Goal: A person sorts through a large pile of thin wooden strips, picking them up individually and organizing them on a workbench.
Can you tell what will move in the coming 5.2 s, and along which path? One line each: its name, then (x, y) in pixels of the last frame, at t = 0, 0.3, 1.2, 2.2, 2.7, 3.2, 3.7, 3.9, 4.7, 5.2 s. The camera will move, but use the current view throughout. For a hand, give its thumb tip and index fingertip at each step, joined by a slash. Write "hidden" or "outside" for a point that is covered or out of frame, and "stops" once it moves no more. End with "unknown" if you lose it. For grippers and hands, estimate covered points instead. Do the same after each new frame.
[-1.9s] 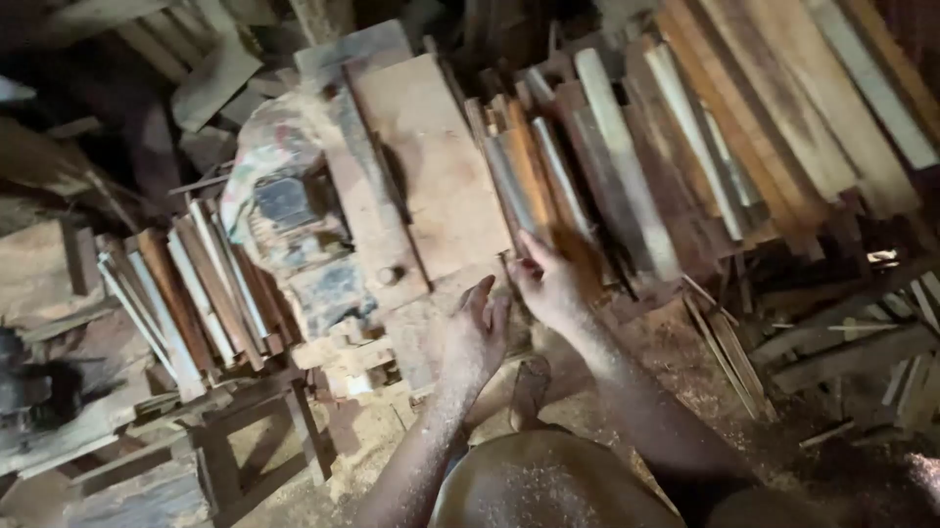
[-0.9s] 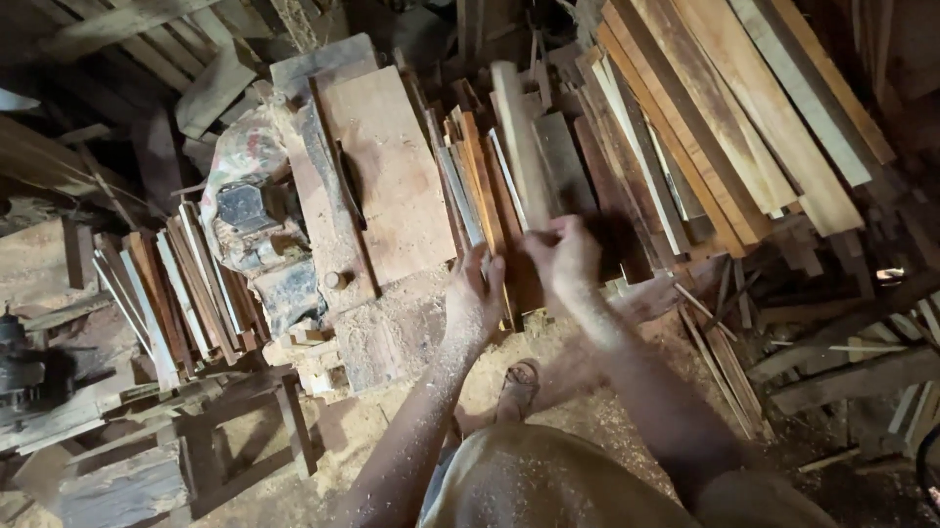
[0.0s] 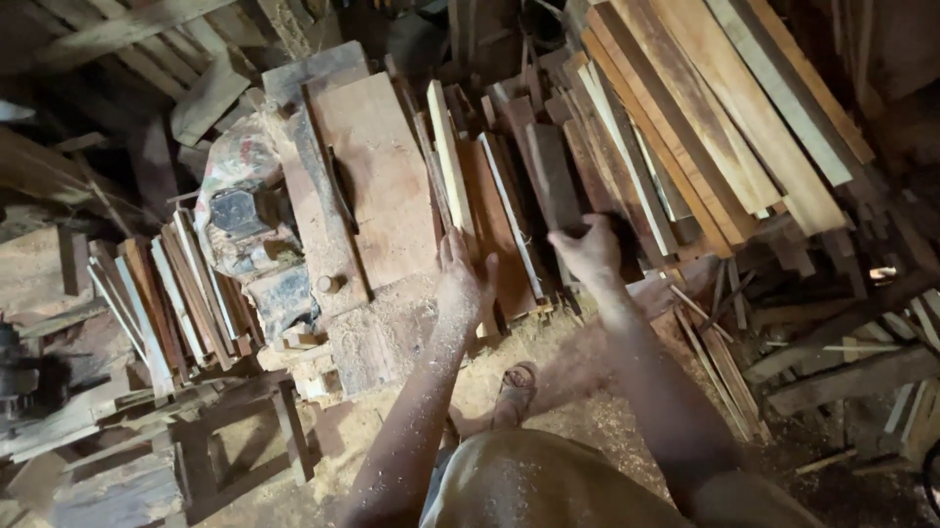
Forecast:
long pale yellow plank: (455, 183) (446, 202) (468, 199) (473, 207) stops
grey board with one pale face: (555, 188) (506, 213) (404, 329) (392, 299) (387, 280) (379, 257) (367, 230) (362, 221) (379, 267) (390, 310)
left hand: (498, 259)/(453, 228) (505, 291)/(488, 267) (427, 395)/(427, 377) (407, 411)/(393, 358) (396, 391)/(385, 340) (396, 352)/(379, 313) (393, 327)/(370, 283) (355, 310)/(356, 275) (368, 367)/(361, 341) (416, 416)/(380, 357)
right hand: (544, 241)/(576, 226) (508, 264)/(528, 251) (452, 251)/(449, 246) (389, 257)/(396, 247) (383, 237)/(390, 227) (391, 261)/(402, 252) (386, 229)/(394, 221) (384, 216)/(392, 209) (379, 268)/(393, 252) (398, 288)/(408, 275)

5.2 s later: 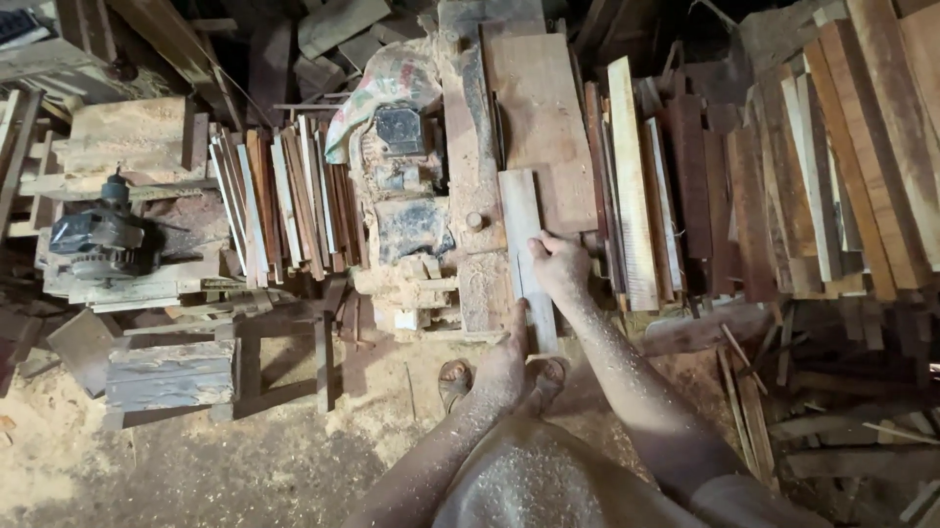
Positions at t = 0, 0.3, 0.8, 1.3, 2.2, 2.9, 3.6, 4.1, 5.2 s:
grey board with one pale face: (527, 261) (524, 254) (523, 237) (517, 193) (554, 256) (544, 271) (520, 250) (513, 210) (524, 269)
left hand: (543, 366)/(520, 301) (534, 354)/(519, 296) (523, 338)/(517, 281) (529, 284)/(512, 229) (558, 320)/(544, 298) (549, 331)/(549, 331) (519, 354)/(515, 295) (523, 313)/(513, 257) (535, 327)/(522, 325)
right hand: (527, 243)/(537, 234) (527, 235)/(535, 226) (522, 219)/(531, 211) (523, 205)/(534, 199) (556, 261)/(573, 247) (547, 266)/(554, 257) (519, 224)/(525, 218) (511, 211)/(517, 206) (534, 294)/(532, 291)

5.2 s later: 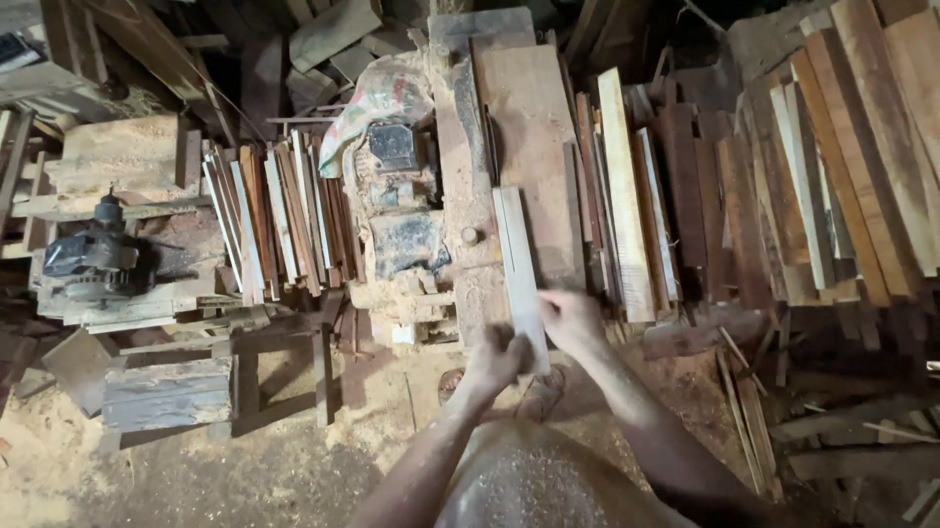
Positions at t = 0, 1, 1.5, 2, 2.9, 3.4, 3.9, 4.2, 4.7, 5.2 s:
grey board with one pale face: (520, 279) (517, 273) (514, 250) (506, 207) (524, 278) (603, 248) (520, 285) (510, 269) (504, 236) (500, 201)
left hand: (532, 337)/(519, 334) (535, 378)/(510, 322) (510, 347)/(513, 298) (507, 296)/(505, 253) (532, 342)/(523, 322) (569, 284)/(568, 271) (536, 353)/(530, 345) (537, 371)/(506, 321) (530, 335)/(509, 289) (507, 288)/(508, 250)
right hand: (530, 304)/(529, 301) (514, 253)/(523, 244) (511, 231)/(519, 224) (510, 234)/(521, 224) (535, 300)/(551, 281) (601, 273)/(618, 255) (500, 283)/(519, 263) (491, 258)/(510, 245) (489, 224)/(503, 216) (503, 240)/(510, 233)

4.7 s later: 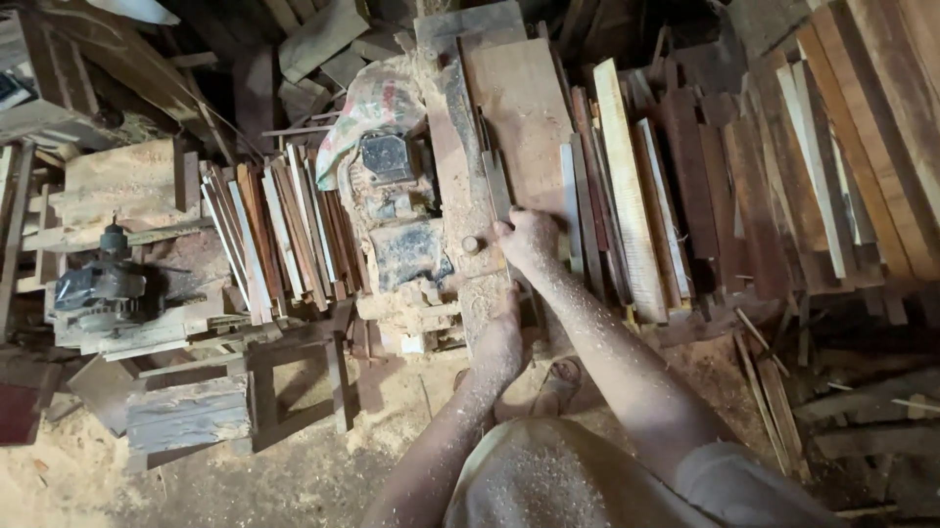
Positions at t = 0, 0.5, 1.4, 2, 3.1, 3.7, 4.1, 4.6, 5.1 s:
grey board with one pale face: (508, 239) (501, 204) (529, 310) (523, 284) (500, 219) (494, 185) (522, 284) (543, 282) (543, 278)
left hand: (541, 339)/(517, 293) (514, 292)/(513, 253) (534, 362)/(534, 365) (558, 369)/(525, 333) (522, 323)/(514, 274) (512, 273)/(506, 228) (553, 362)/(539, 348) (575, 339)/(560, 345) (576, 336)/(560, 340)
right hand: (493, 228)/(506, 217) (507, 243)/(514, 235) (556, 326)/(539, 299) (510, 272)/(517, 263) (498, 225)/(503, 222) (498, 218)/(506, 212) (533, 330)/(532, 330) (559, 305)/(592, 295) (576, 283)/(599, 275)

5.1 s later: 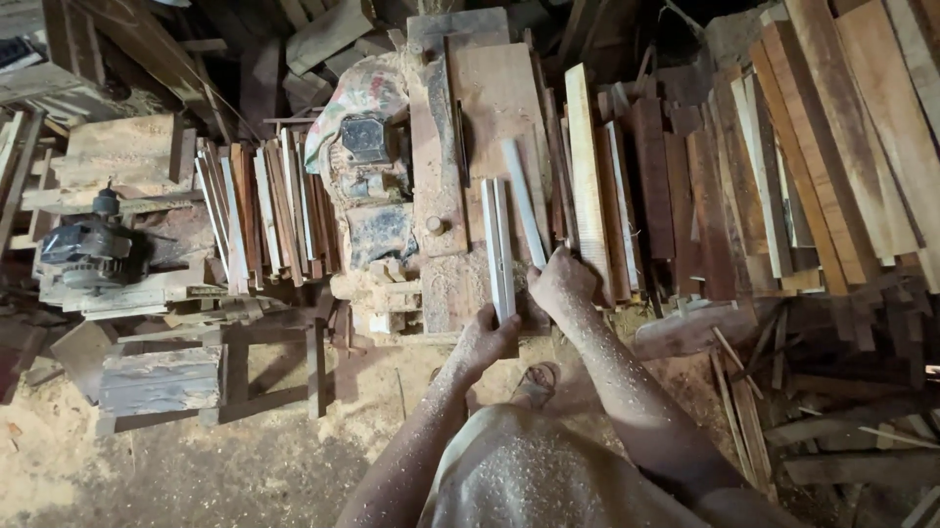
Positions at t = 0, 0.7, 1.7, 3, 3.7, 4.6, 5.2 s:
long pale yellow plank: (587, 183) (587, 183) hidden (581, 169) stops
grey board with one pale face: (499, 261) (500, 259) (224, 208) hidden hidden hidden hidden
thin pale grey strip: (526, 213) (518, 249) (251, 205) hidden hidden hidden hidden
left hand: (524, 317)/(512, 323) (509, 328)/(510, 328) (250, 251)/(234, 234) (546, 276)/(542, 257) (614, 277)/(578, 232) (627, 269)/(612, 247) (624, 267)/(611, 249)
right hand: (531, 269)/(555, 265) (514, 321)/(517, 326) (264, 254)/(286, 251) (567, 237)/(585, 219) (640, 224)/(633, 237) (610, 229)/(620, 224) (604, 223)/(621, 216)

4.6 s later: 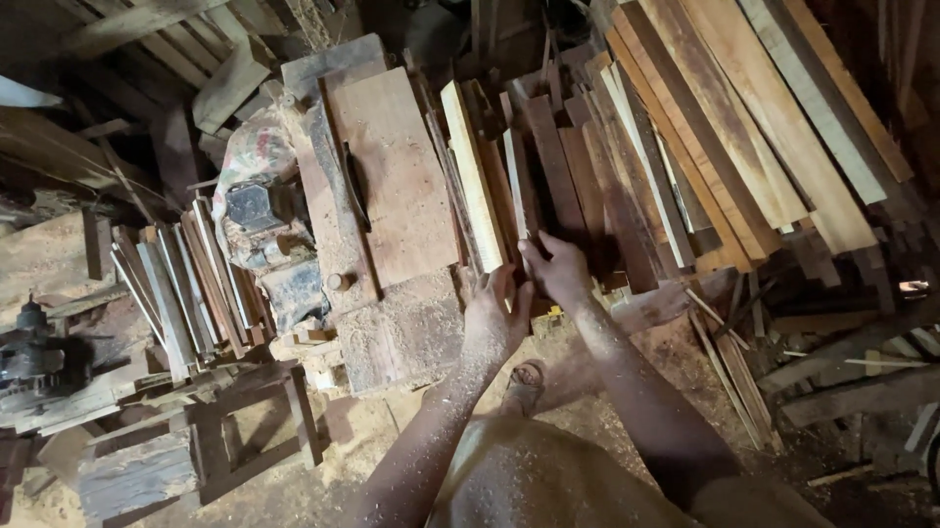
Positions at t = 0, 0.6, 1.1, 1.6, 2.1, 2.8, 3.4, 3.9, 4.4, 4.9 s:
long pale yellow plank: (474, 185) (478, 183) (476, 183) (477, 185) (478, 187) (487, 205) stops
reddish-brown board: (555, 170) (555, 170) (555, 170) (551, 182) (551, 182) (394, 323) (382, 312) (382, 285) (374, 259) (361, 236)
left hand: (535, 287)/(518, 267) (530, 286)/(516, 269) (532, 285)/(521, 268) (537, 286)/(524, 270) (522, 295)/(514, 288) (419, 374)/(431, 372) (429, 407)/(386, 362) (412, 389)/(395, 336) (407, 354)/(389, 308) (398, 327)/(385, 287)
right hand: (523, 241)/(537, 231) (510, 239)/(532, 225) (539, 232)/(542, 230) (572, 218)/(584, 214) (575, 213)/(579, 222) (411, 355)/(420, 355) (367, 301)/(400, 274) (362, 275)/(396, 256) (358, 246)/(390, 233) (357, 271)/(391, 264)

